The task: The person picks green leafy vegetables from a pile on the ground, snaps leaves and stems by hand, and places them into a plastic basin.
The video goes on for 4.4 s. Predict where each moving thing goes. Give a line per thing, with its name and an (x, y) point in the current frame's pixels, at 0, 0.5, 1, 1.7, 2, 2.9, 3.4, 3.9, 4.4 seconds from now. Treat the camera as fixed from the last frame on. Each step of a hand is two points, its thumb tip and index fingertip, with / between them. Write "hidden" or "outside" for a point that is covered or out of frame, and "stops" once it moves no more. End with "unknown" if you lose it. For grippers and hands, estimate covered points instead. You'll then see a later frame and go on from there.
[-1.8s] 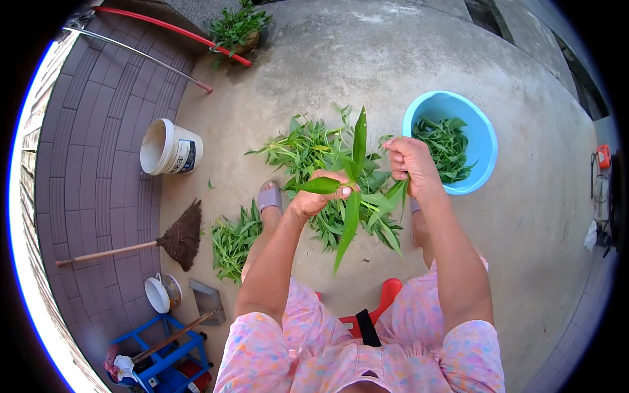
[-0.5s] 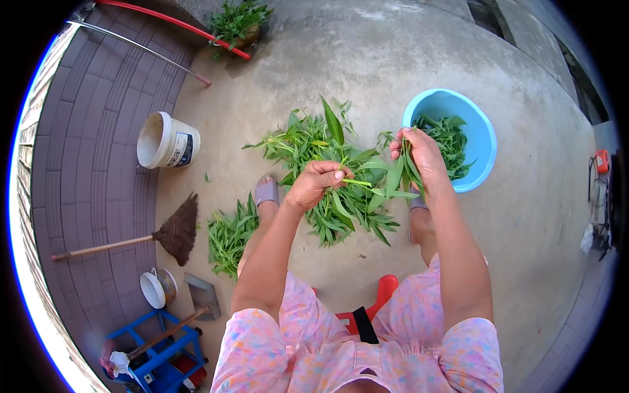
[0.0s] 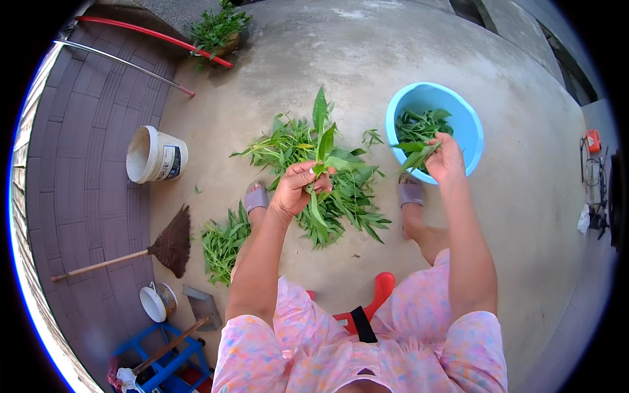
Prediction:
leafy water spinach stalk: (319, 165) (310, 161) (215, 174) hidden hidden hidden hidden hidden hidden
leafy water spinach stalk: hidden hidden hidden hidden hidden (317, 209) (339, 204) (354, 182) (335, 162)
left hand: (315, 169)/(330, 171) (310, 162)/(325, 165) (212, 168)/(215, 160) (194, 261)/(193, 262) (210, 205)/(212, 202) (310, 199)/(311, 202) (338, 201)/(343, 206) (328, 190)/(323, 183) (333, 185)/(339, 177)
right hand: (438, 132)/(435, 134) (434, 125)/(432, 126) (384, 130)/(385, 130) (369, 138)/(369, 138) (372, 136)/(372, 136) (363, 143)/(362, 141) (337, 182)/(346, 190) (341, 172)/(348, 182) (346, 154)/(346, 175)

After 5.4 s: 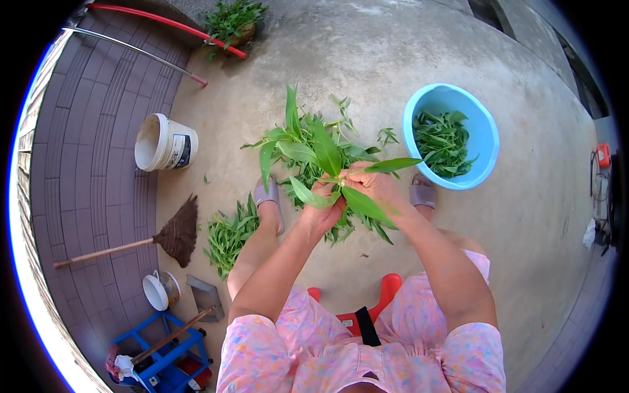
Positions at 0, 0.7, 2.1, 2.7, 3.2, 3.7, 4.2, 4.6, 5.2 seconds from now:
leafy water spinach stalk: (336, 179) (339, 180) (321, 156) (333, 160) (345, 179) (349, 186) (333, 161) (330, 160) (324, 152)
left hand: (343, 176)/(344, 170) (338, 173)/(341, 169) (329, 165)/(328, 166) (336, 170)/(335, 172) (323, 173)/(329, 171) (327, 185)/(333, 181) (313, 172)/(315, 168) (308, 170)/(311, 165) (301, 161)/(302, 156)
right hand: (344, 184)/(341, 177) (342, 184)/(337, 176) (386, 132)/(378, 142) (365, 151)/(370, 155) (368, 153)/(373, 166) (360, 167)/(368, 183) (380, 152)/(382, 163) (377, 157)/(379, 165) (375, 168)/(380, 168)

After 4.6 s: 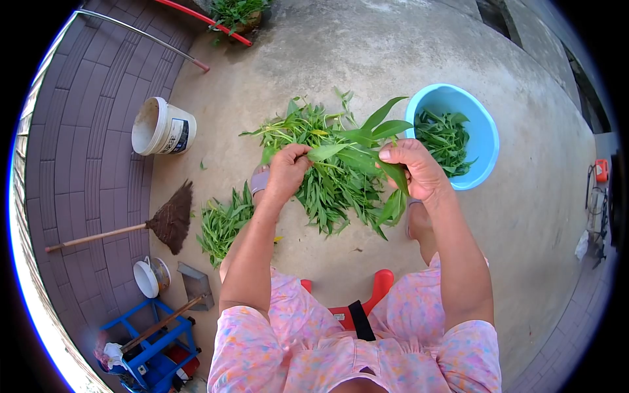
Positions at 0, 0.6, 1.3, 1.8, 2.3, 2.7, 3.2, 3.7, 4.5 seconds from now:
leafy water spinach stalk: (334, 150) (329, 142) (326, 143) (335, 169) (347, 184) (350, 168) (336, 162) (325, 143) (191, 214)
left hand: (310, 159)/(312, 154) (303, 150)/(305, 145) (315, 151)/(316, 154) (323, 164)/(319, 174) (341, 179)/(336, 182) (345, 173)/(343, 177) (333, 166)/(333, 170) (322, 151)/(325, 159) (193, 214)/(199, 219)
right hand: (383, 150)/(384, 158) (380, 161)/(384, 161) (375, 180)/(379, 178) (362, 162)/(369, 168) (357, 184)/(358, 194) (378, 157)/(378, 166) (488, 129)/(511, 133) (374, 175)/(372, 163) (366, 198)/(359, 181)

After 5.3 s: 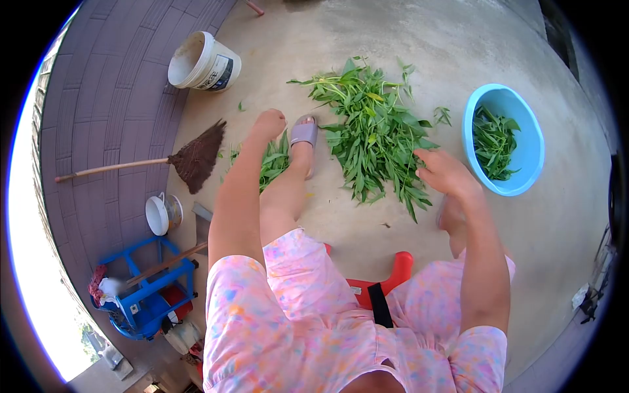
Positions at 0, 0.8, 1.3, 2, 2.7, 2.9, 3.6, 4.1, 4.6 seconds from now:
long leafy water spinach stalk: hidden hidden hidden hidden (362, 119) (365, 151) (388, 156) (394, 145) (394, 149)
large pile of leafy greens: (372, 128) (379, 125) (392, 121) (384, 140) (390, 143) stops
left hand: (284, 123)/(284, 123) (381, 148)/(373, 150) (382, 145)/(375, 139) (355, 164)/(358, 165) (362, 107)/(361, 112) (363, 104)/(365, 109) (396, 136)/(399, 133) (397, 131)/(398, 128) (391, 126)/(395, 121)
right hand: (423, 171)/(420, 153) (438, 173)/(437, 156) (437, 169)/(437, 158) (438, 169)/(438, 159) (435, 167)/(435, 159) (436, 164)/(436, 157) (430, 131)/(425, 134) (432, 133)/(429, 134) (459, 152)/(448, 155)

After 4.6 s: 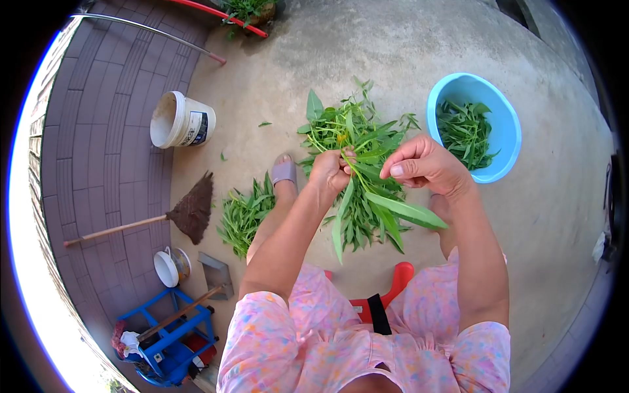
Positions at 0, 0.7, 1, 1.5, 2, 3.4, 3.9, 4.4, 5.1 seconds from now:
long leafy water spinach stalk: (356, 173) (362, 170) (361, 166) (360, 160) (364, 145) (343, 143) (341, 143) (316, 137) (306, 154)
left hand: (348, 152)/(350, 147) (332, 141)/(337, 139) (331, 137)/(334, 137) (323, 134)/(327, 136) (321, 127)/(324, 127) (315, 126)/(312, 118) (318, 128)/(315, 118) (308, 128)/(301, 109) (300, 138)/(292, 122)
right hand: (394, 169)/(387, 172) (382, 172)/(389, 175) (379, 181)/(385, 181) (381, 177)/(384, 181) (392, 158)/(390, 162) (375, 162)/(377, 163) (375, 165)/(378, 165) (431, 123)/(429, 126) (499, 119)/(497, 123)

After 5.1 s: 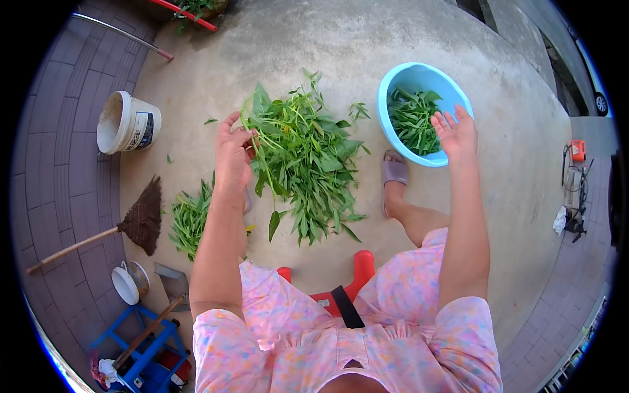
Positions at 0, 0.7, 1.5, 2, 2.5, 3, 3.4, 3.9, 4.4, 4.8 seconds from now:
long leafy water spinach stalk: (257, 147) (124, 254) hidden hidden hidden hidden hidden hidden hidden hidden
left hand: (250, 130)/(241, 114) (117, 253)/(111, 242) (190, 277)/(182, 273) (253, 303)/(249, 299) (231, 278)/(229, 275) (217, 294)/(204, 283) (233, 159)/(233, 158) (173, 239)/(180, 231) unknown
right hand: (456, 104)/(453, 109) (416, 139)/(406, 131) (442, 275)/(437, 277) (418, 274)/(427, 262) (449, 298)/(444, 285) (430, 260)/(432, 247) (417, 225)/(419, 222) (436, 231)/(437, 222) outside unknown

